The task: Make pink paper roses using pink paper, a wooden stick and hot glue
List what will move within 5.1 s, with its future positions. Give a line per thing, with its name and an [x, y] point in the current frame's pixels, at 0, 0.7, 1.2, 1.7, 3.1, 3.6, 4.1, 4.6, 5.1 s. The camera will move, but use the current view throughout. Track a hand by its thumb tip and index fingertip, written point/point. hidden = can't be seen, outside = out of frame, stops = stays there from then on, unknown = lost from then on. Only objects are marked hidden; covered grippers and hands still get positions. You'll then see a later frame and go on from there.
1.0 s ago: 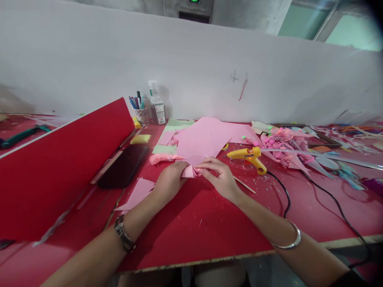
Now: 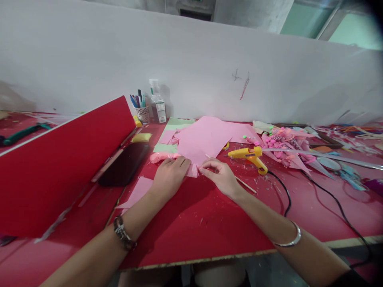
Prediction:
pink paper-wrapped rose: [192, 170] [190, 163] [189, 163] [186, 163] [193, 167] [194, 169] [196, 170] [195, 167] [190, 161]
left hand: [183, 167]/[187, 167] [194, 169]/[196, 170] [198, 171]/[199, 174] [198, 169]/[198, 173] [203, 179]/[198, 183] [204, 180]/[201, 183] [205, 183]/[202, 185] [203, 178]/[204, 179] [200, 171]/[202, 172]
right hand: [201, 170]/[201, 171] [207, 162]/[200, 163] [199, 174]/[195, 170] [200, 174]/[195, 172] [206, 170]/[203, 171] [201, 175]/[199, 173] [199, 175]/[200, 174] [207, 168]/[205, 165] [200, 174]/[197, 171]

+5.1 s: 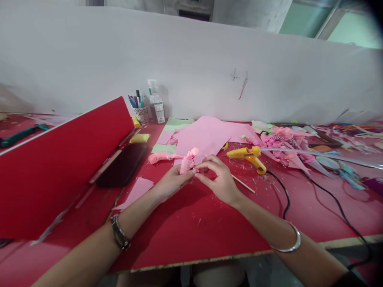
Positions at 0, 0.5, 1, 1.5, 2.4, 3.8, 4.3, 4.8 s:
pink paper-wrapped rose: [188, 162] [186, 161] [187, 163] [180, 159] [182, 162] [187, 161] [192, 165] [192, 166]
left hand: [197, 171]/[200, 172] [197, 170]/[195, 173] [197, 175]/[195, 175] [194, 166]/[185, 176] [197, 171]/[188, 178] [196, 172]/[191, 178] [200, 177]/[195, 183] [199, 176]/[195, 183]
right hand: [197, 174]/[195, 171] [201, 169]/[199, 171] [212, 159]/[209, 158] [213, 158]/[213, 159] [203, 167]/[202, 161] [204, 166]/[200, 161] [202, 169]/[197, 166] [201, 170]/[197, 168]

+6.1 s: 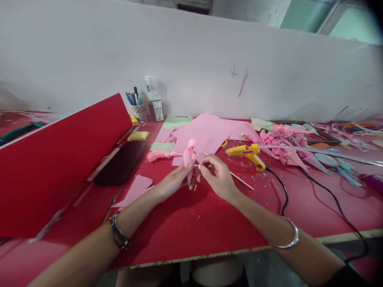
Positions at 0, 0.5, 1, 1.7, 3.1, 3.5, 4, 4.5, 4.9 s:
pink paper-wrapped rose: [190, 156] [182, 156] [183, 157] [185, 159] [188, 164] stops
left hand: [193, 164]/[195, 177] [193, 168]/[184, 172] [194, 166]/[187, 171] [197, 169]/[188, 178] [200, 174]/[196, 175] stops
right hand: [202, 166]/[200, 169] [199, 190]/[195, 186] [197, 188]/[191, 190] [202, 165]/[197, 163] [203, 161]/[202, 166] [203, 161]/[199, 160] [207, 157]/[203, 166] [207, 157]/[204, 170] [209, 156]/[202, 164]

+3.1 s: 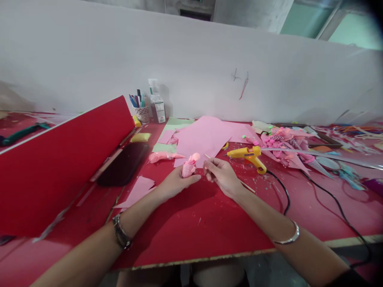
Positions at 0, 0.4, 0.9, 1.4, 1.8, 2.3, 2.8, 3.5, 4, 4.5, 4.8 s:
pink paper-wrapped rose: [190, 166] [189, 167] [190, 167] [190, 166] [190, 167] [184, 156] [185, 152] [193, 161] [246, 185] [318, 169] [305, 148]
left hand: [201, 176]/[198, 177] [200, 175]/[199, 177] [200, 175]/[197, 177] [200, 176]/[196, 178] [200, 176]/[196, 178] [191, 167]/[189, 159] [190, 162]/[193, 163] [197, 175]/[199, 167] [199, 187]/[211, 176] [199, 188]/[209, 178] [198, 184]/[207, 181]
right hand: [205, 163]/[204, 168] [205, 163]/[201, 162] [208, 159]/[205, 168] [208, 159]/[206, 172] [211, 158]/[204, 166] [207, 166]/[199, 162] [204, 175]/[191, 172] [197, 169]/[193, 160] [264, 190]/[253, 186] [325, 173]/[317, 169] [306, 152]/[303, 151]

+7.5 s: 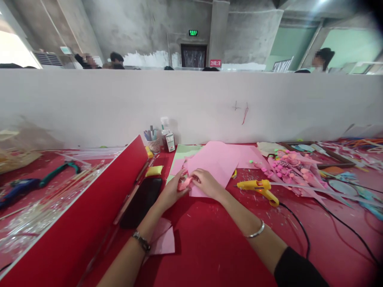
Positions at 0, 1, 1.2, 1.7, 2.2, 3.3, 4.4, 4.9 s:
pink clay in a clear plastic bag: [185, 183] [189, 178] [188, 178] [185, 177] [185, 178] [188, 174] [190, 179] [189, 177]
left hand: [188, 188]/[186, 170] [195, 181]/[192, 162] [195, 182]/[192, 162] [193, 180]/[191, 158] [192, 181]/[194, 157] [195, 178]/[199, 167] [199, 186]/[200, 175] [198, 181]/[200, 173]
right hand: [193, 181]/[189, 180] [198, 176]/[191, 176] [194, 177]/[188, 176] [192, 180]/[183, 177] [190, 183]/[185, 184] [206, 176]/[199, 170] [198, 185]/[193, 189] [204, 178]/[197, 175]

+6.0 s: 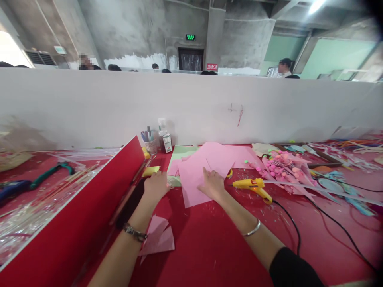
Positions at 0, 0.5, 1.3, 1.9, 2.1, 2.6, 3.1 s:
pink clay in a clear plastic bag: [170, 183] [168, 184] [163, 188] stops
pink paper sheet: [199, 179] [198, 177] [211, 242] [219, 237] [220, 234] stops
left hand: [169, 183]/[166, 178] [177, 186]/[178, 176] [183, 228]/[191, 209] [203, 268]/[205, 256] [198, 252]/[185, 225] [196, 247]/[195, 227] [195, 248]/[197, 232]
right hand: [199, 186]/[205, 167] [206, 174]/[206, 162] [232, 230]/[220, 233] [247, 251]/[237, 245] [239, 235]/[239, 238] [236, 228]/[240, 233] [239, 228]/[233, 218]

